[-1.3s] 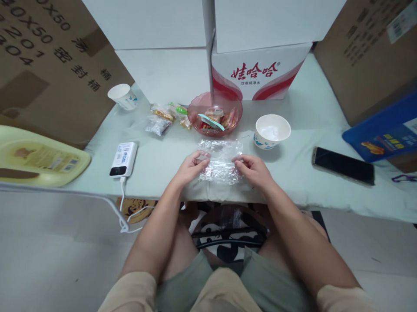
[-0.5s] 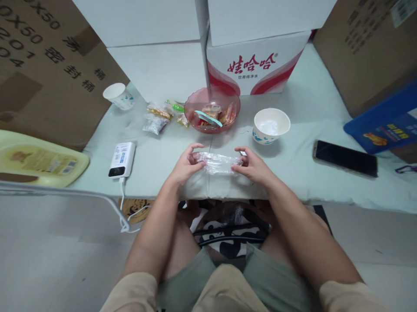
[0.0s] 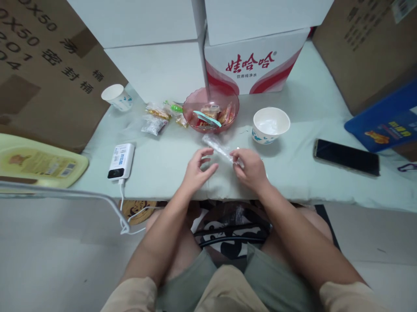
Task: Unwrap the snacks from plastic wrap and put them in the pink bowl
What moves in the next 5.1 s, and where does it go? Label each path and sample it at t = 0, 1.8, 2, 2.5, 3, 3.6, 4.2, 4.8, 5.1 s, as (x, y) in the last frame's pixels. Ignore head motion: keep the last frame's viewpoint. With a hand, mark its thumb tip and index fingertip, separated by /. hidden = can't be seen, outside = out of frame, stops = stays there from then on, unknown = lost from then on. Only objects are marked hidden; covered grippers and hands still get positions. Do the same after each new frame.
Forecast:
clear plastic wrap: (220, 150) hidden (273, 125) stops
clear plastic wrap: (173, 107) (173, 107) (173, 107) (170, 109) (211, 132) (217, 160) (206, 150) (215, 151) (215, 150)
green-edged cracker packet: (175, 107) (175, 107) (175, 107) (172, 108) (211, 131) (217, 160) (207, 151) (215, 151) (215, 151)
white utility knife: hidden (254, 166) (254, 166) (254, 166) (254, 166) (254, 166) (248, 159) (228, 163) (229, 165)
left hand: (217, 165)/(212, 152) (203, 152)/(204, 154) (200, 150)/(201, 153) (203, 152)/(205, 155) (182, 142)/(197, 143) (211, 152)/(210, 146) (211, 155)/(205, 149) (220, 162)/(216, 158) (225, 163)/(218, 165)

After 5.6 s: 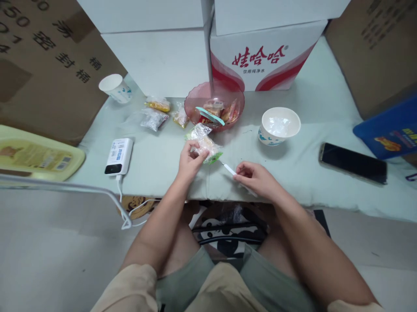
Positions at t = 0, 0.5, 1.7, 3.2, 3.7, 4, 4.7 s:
clear plastic wrap: (203, 144) (222, 159) (218, 171) (166, 176) (129, 208) (136, 197) (151, 174)
green-edged cracker packet: (205, 145) (223, 160) (231, 163) (223, 171) (202, 165) (204, 162) (211, 99)
green-edged cracker packet: hidden hidden hidden (197, 159) (197, 159) (196, 163) (205, 103)
white utility knife: (236, 176) (262, 166) stops
left hand: (211, 151)/(199, 149) (219, 155)/(209, 138) (212, 153)/(206, 156) (144, 148)/(153, 162) (82, 192)/(104, 192) unknown
right hand: (233, 176)/(236, 176) (232, 173)/(230, 161) (236, 167)/(236, 155) (224, 166)/(222, 161) (201, 167)/(202, 160) (206, 170)/(205, 155) (214, 108)/(214, 99)

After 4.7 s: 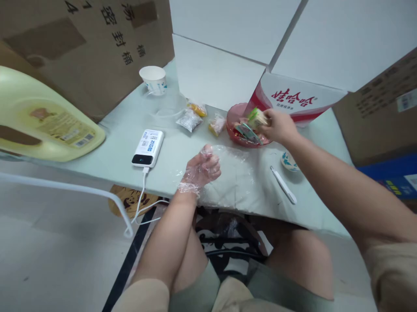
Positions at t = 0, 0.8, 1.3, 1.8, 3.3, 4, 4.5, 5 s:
clear plastic wrap: (210, 172) (212, 175) (212, 175) (216, 179) (249, 183) (251, 176) (251, 180) (250, 176)
green-edged cracker packet: (257, 118) (241, 127) stops
green-edged cracker packet: (255, 120) (240, 129) stops
left hand: (207, 146)/(207, 158) (211, 155)/(208, 160) (209, 149)/(206, 157) unknown
right hand: (260, 127)/(260, 119) (243, 125)/(243, 123) (251, 123)/(248, 125) (250, 193)/(238, 182) (277, 173)/(286, 157) (278, 175)/(283, 161) (279, 176)/(285, 160) (276, 185)/(278, 182)

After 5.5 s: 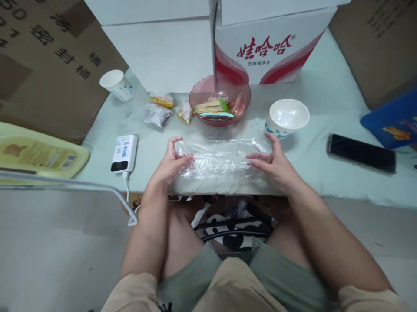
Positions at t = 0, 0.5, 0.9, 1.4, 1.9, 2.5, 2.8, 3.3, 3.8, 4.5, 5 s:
clear plastic wrap: (220, 161) (226, 179) (227, 201) (206, 198) (223, 184) (234, 175) (230, 167) (229, 171) (230, 163) (233, 161) (227, 175)
left hand: (195, 158)/(183, 142) (198, 161)/(196, 140) (193, 182)/(208, 158) (189, 150)/(200, 139) (201, 168)/(203, 146) (204, 141)/(203, 130) (228, 159)/(214, 136) (225, 158)/(211, 136) (219, 150)/(219, 149) (226, 162)/(228, 155) (221, 164)/(222, 158)
right hand: (247, 162)/(260, 135) (268, 152)/(260, 148) (232, 184)/(214, 165) (231, 180)/(223, 160) (242, 198)/(229, 173) (235, 169)/(238, 171) (239, 157)/(240, 158) (236, 162)/(237, 156) (238, 157)/(236, 153) (247, 155)/(243, 151) (244, 168)/(240, 166)

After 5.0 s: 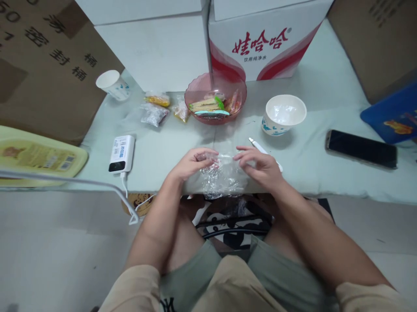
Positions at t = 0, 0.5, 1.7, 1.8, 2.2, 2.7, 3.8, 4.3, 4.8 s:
clear plastic wrap: (223, 173) (224, 169) (223, 149) (222, 148) (225, 156) (225, 159) (225, 161) (287, 105) hidden
left hand: (216, 163)/(218, 157) (213, 160)/(212, 156) (216, 146)/(209, 139) (215, 145)/(211, 143) (216, 151)/(218, 148) (201, 144)/(206, 153) (227, 162)/(228, 160) (221, 154)/(219, 155) (213, 151)/(210, 158)
right hand: (239, 166)/(236, 164) (237, 166)/(238, 149) (234, 158)/(238, 144) (238, 154)/(238, 145) (235, 155)/(232, 155) (246, 150)/(238, 152) (229, 162)/(233, 154) (283, 110)/(288, 105) (272, 115)/(274, 118)

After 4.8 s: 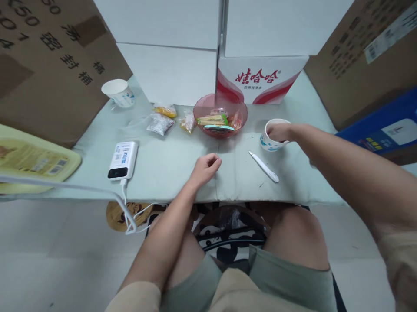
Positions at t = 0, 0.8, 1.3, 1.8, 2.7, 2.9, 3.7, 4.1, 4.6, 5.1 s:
yellow snack in plastic wrap: (188, 123) (184, 127) (192, 128) (227, 156) (229, 163) (227, 165) (229, 155) (234, 156) (231, 160) (227, 155)
left hand: (223, 160)/(218, 167) (216, 158)/(211, 165) (216, 155)/(214, 162) (226, 163)/(227, 150) (222, 154)/(218, 151) (222, 154)/(218, 153) (219, 147)/(212, 148) (234, 166)/(218, 153) (239, 165)/(224, 163) (233, 165)/(224, 157)
right hand: (268, 132)/(271, 135) (184, 134)/(182, 129) (197, 144)/(184, 127) (237, 171)/(238, 153) (249, 166)/(248, 166) (237, 179)/(236, 165) (252, 155)/(252, 158) (248, 155)/(255, 148) (236, 169)/(229, 154) (231, 169)/(229, 152)

